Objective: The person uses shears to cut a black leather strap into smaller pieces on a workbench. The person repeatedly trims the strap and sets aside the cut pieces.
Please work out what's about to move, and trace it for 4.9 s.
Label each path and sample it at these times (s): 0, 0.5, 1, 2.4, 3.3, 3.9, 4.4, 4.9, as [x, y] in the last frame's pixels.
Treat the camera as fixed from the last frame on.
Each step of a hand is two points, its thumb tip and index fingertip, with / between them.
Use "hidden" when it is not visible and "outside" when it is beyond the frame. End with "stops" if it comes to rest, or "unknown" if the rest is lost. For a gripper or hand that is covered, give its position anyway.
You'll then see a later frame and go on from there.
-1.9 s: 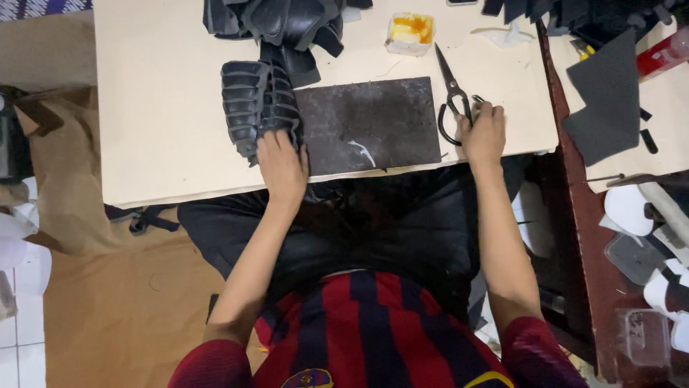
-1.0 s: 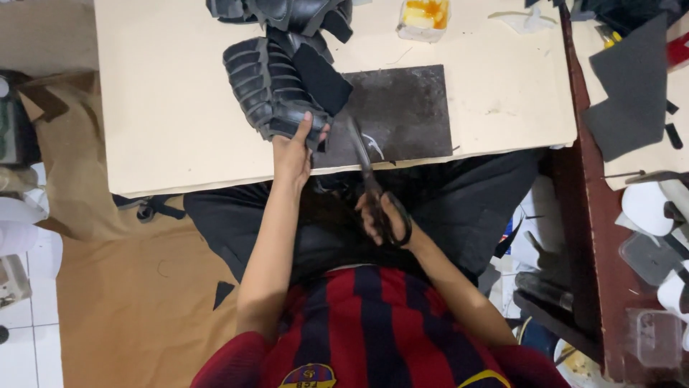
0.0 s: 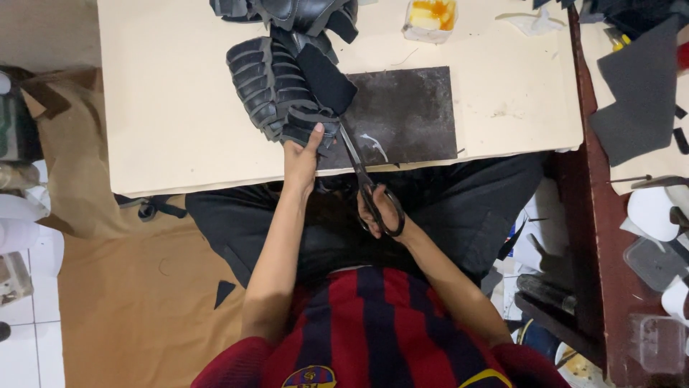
large black shears: [363, 177] [421, 149] [430, 140] [441, 141] [521, 146] [421, 228] [418, 205] [421, 206]
stack of ribbed black leather pieces: [274, 89] [317, 108] stops
ribbed black leather strap: hidden [374, 163] [379, 162] [272, 73] [431, 138] [430, 121] [413, 144] [409, 140]
left hand: [322, 123]/[312, 143] [387, 182]/[369, 186] [337, 125]/[339, 103] [260, 67]/[247, 63] [408, 147]/[400, 116] [424, 142]/[427, 110] [414, 162]/[414, 125] [408, 156]/[410, 121]
right hand: [383, 179]/[365, 218] [377, 174]/[395, 167] [394, 158]/[407, 158] [420, 156]/[431, 157] [452, 142]/[487, 151] [420, 261]/[397, 236] [425, 244]/[397, 219] [432, 245]/[406, 233]

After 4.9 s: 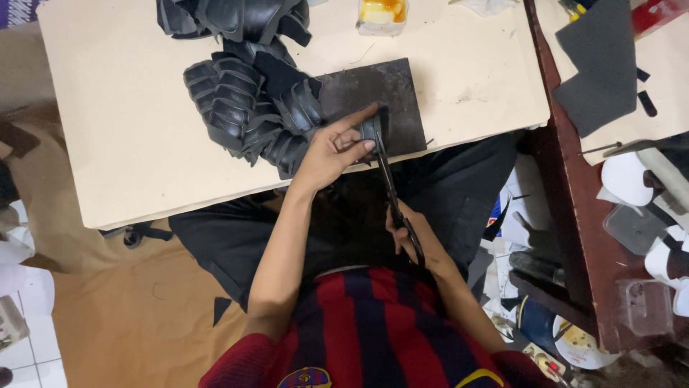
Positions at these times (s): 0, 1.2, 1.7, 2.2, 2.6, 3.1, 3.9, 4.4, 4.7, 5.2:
large black shears: [392, 194] [393, 200] [394, 199] [392, 195] [390, 193] [391, 190] [397, 168] [395, 182] stops
small black leather strip: hidden hidden hidden hidden hidden hidden [358, 112] [354, 137] stops
left hand: [374, 146]/[370, 111] [375, 158]/[373, 117] [378, 160]/[371, 119] [384, 147]/[381, 110] [380, 153]/[375, 117] [383, 153]/[377, 117] [361, 116]/[367, 108] [374, 150]/[371, 153] stops
right hand: [404, 233]/[383, 223] [409, 232]/[376, 218] [408, 231]/[384, 231] [402, 227]/[379, 225] [402, 222]/[376, 223] [395, 212]/[379, 222] [407, 192]/[391, 208] [413, 219]/[382, 190] stops

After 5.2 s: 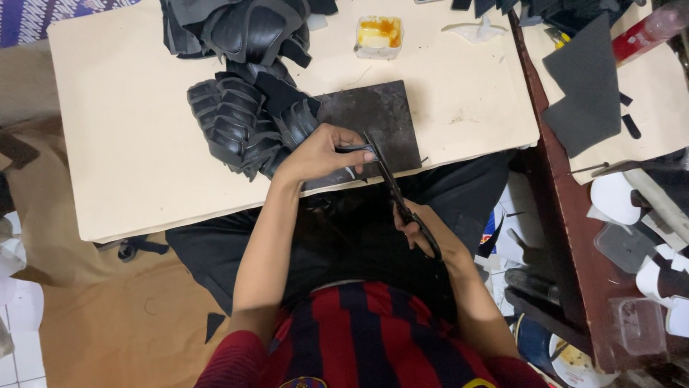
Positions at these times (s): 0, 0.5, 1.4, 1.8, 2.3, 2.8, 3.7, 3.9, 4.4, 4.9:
large black shears: [395, 192] [396, 194] [425, 135] [386, 198] [381, 197] [383, 197] [383, 183] [383, 176] [388, 169] [388, 170]
small black leather strip: [353, 148] [352, 150] [364, 141] [349, 122] [359, 139] [363, 140] [371, 137] [369, 129] [350, 117] [355, 124]
left hand: [373, 160]/[368, 161] [374, 162]/[371, 164] [369, 150]/[357, 127] [354, 140]/[341, 113] [366, 156]/[353, 123] [369, 156]/[354, 124] [376, 152]/[364, 126] [374, 141]/[363, 117] [361, 117]/[360, 108] [368, 119]/[365, 114]
right hand: [411, 225]/[383, 196] [409, 228]/[386, 219] [378, 147]/[395, 143] [387, 226]/[367, 202] [396, 234]/[365, 217] [407, 227]/[378, 237] [390, 206]/[372, 224] [379, 190]/[377, 217] [386, 194]/[383, 196] [380, 193]/[387, 204]

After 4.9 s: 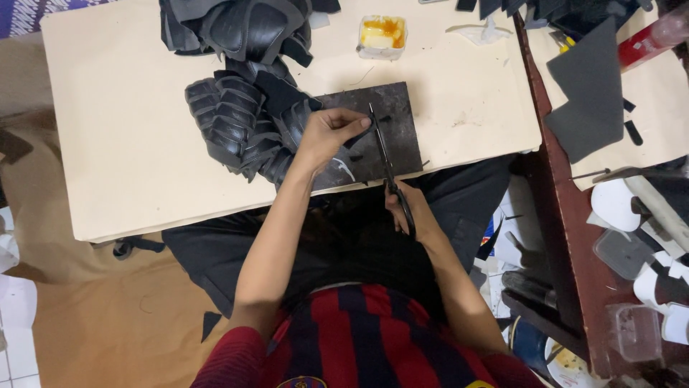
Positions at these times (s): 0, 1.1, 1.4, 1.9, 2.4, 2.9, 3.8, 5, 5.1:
large black shears: [390, 172] [377, 115] [374, 109] [386, 102] [386, 102] [384, 141] [419, 158] [391, 233] [392, 232]
ribbed black leather strap: hidden hidden hidden hidden hidden [346, 141] [360, 212] [377, 132] [377, 144]
left hand: [371, 121]/[368, 115] [346, 124]/[352, 113] [371, 206]/[369, 203] [381, 212]/[379, 201] [373, 195]/[375, 195] [341, 149]/[339, 133] [372, 223]/[381, 171] [365, 158]/[361, 126] [368, 163]/[365, 126]
right hand: [382, 196]/[388, 206] [388, 137]/[396, 115] [394, 120]/[403, 120] [436, 150]/[434, 164] [407, 156]/[411, 166] [398, 171]/[409, 147] [384, 212]/[402, 182] [391, 264]/[374, 247] [393, 262]/[374, 242]

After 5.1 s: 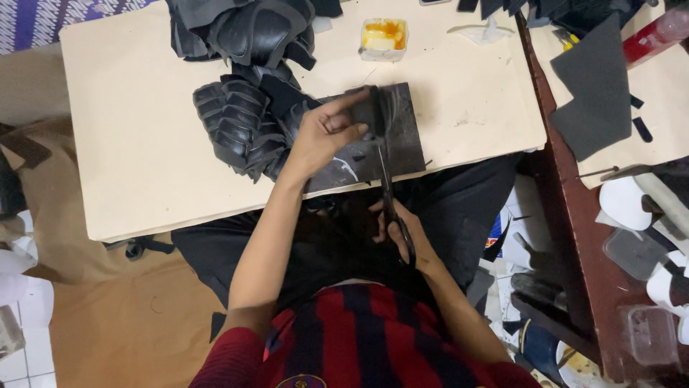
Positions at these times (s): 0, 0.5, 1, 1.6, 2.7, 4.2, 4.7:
large black shears: [389, 199] [389, 189] [395, 189] [395, 188] [384, 185] [391, 173] [381, 184]
ribbed black leather strap: [371, 112] [371, 123] [375, 120] [379, 127] [368, 137] [401, 143] [401, 143]
small black leather strip: hidden hidden hidden hidden hidden [359, 129] [344, 140]
left hand: [364, 130]/[361, 95] [369, 148]/[367, 102] [370, 142]/[369, 104] [379, 149]/[373, 107] [376, 150]/[368, 116] [356, 131]/[360, 127] [360, 152]/[357, 152]
right hand: [388, 222]/[372, 209] [398, 227]/[375, 206] [401, 219]/[390, 220] [407, 216]/[380, 205] [395, 204]/[371, 211] [396, 188]/[382, 196] [394, 213]/[375, 206]

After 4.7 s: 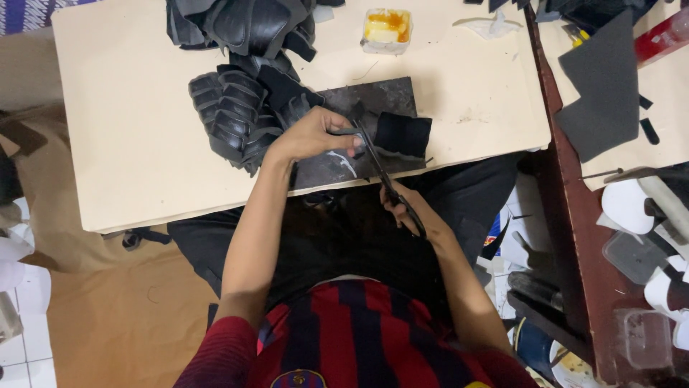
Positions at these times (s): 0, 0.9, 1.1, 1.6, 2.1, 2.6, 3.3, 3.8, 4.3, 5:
large black shears: [383, 178] [402, 160] [401, 162] [383, 187] [384, 182] [387, 185] [386, 184] [389, 180] [388, 178] [380, 182]
small black leather strip: [347, 131] [354, 108] [349, 81] [355, 102] [359, 108] [370, 128] [369, 130] [377, 134] [378, 135] [355, 119]
left hand: [363, 145]/[360, 144] [358, 116]/[357, 104] [345, 102]/[339, 99] [364, 128]/[355, 123] [360, 124]/[340, 100] [374, 140]/[366, 109] [375, 143]/[363, 104] [381, 156]/[370, 117] [384, 156]/[373, 117] [348, 128]/[355, 130]
right hand: [396, 208]/[376, 200] [391, 184]/[395, 187] [387, 184]/[391, 177] [386, 209]/[368, 204] [390, 213]/[377, 213] [399, 211]/[371, 206] [395, 207]/[376, 218] [397, 204]/[374, 210] [394, 200]/[374, 211] [385, 219]/[371, 207]

